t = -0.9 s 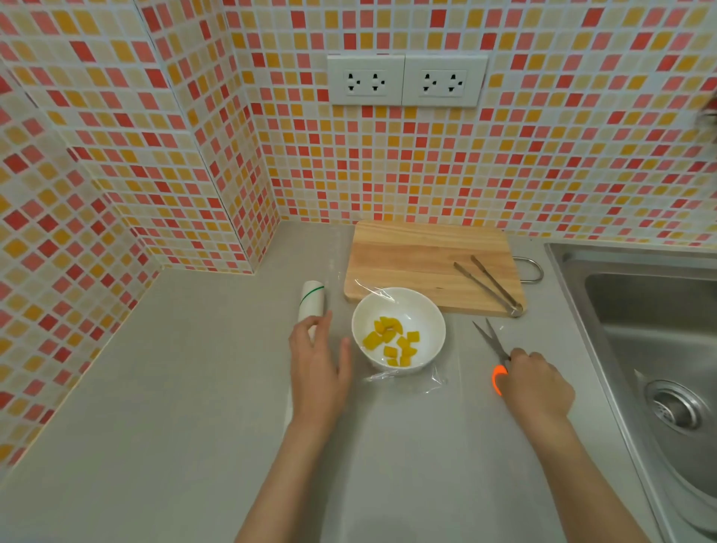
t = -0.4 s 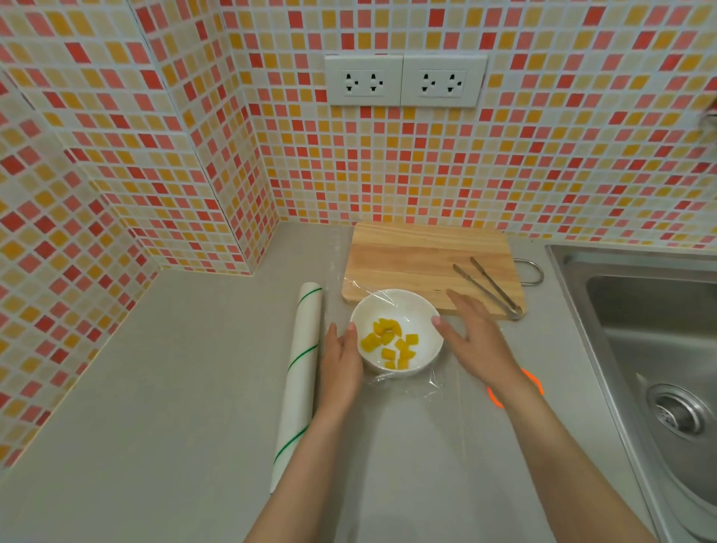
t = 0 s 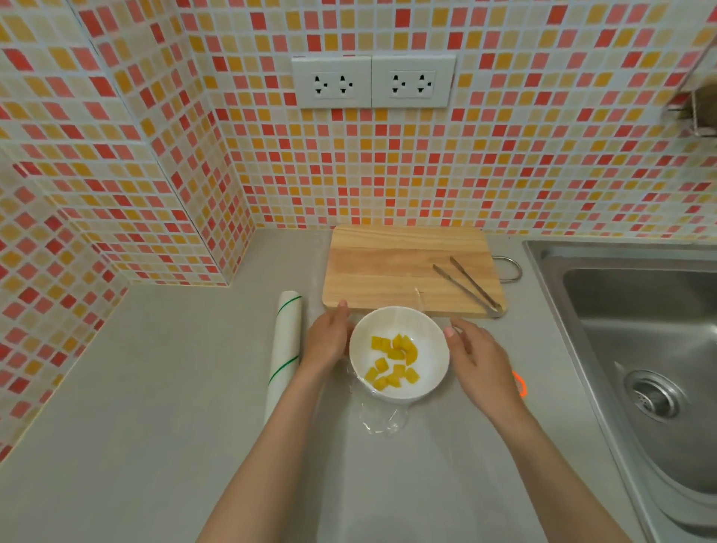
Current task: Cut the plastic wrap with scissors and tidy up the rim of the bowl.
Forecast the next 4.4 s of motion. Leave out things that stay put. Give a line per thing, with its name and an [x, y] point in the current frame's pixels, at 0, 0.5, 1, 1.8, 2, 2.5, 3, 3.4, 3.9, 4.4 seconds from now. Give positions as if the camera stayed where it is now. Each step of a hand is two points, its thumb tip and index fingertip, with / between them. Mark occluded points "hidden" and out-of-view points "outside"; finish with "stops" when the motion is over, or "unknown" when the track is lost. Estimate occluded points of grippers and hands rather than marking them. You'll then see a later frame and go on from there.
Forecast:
white bowl of yellow fruit pieces: [399, 354] [397, 353] [399, 357] [402, 353] [397, 351] [399, 347] [403, 343] stops
clear plastic wrap sheet: [394, 363] [393, 362] [394, 367] [402, 353] [397, 350] [399, 346] [404, 342] [408, 336] stops
left hand: [343, 298]/[355, 314] [350, 319]/[352, 319] [355, 330]/[347, 314] [354, 356]/[343, 334] [347, 346]/[345, 326] [311, 334]/[330, 320] [351, 329]/[364, 312] [363, 309]/[365, 296] [376, 311]/[375, 293] [354, 304]/[378, 298]
right hand: [448, 330]/[449, 320] [405, 301]/[397, 290] [429, 300]/[402, 319] [434, 296]/[416, 292] [437, 302]/[406, 303] [444, 330]/[429, 316] [444, 304]/[419, 300] [448, 313]/[437, 297] [413, 311]/[418, 288] [446, 296]/[428, 287]

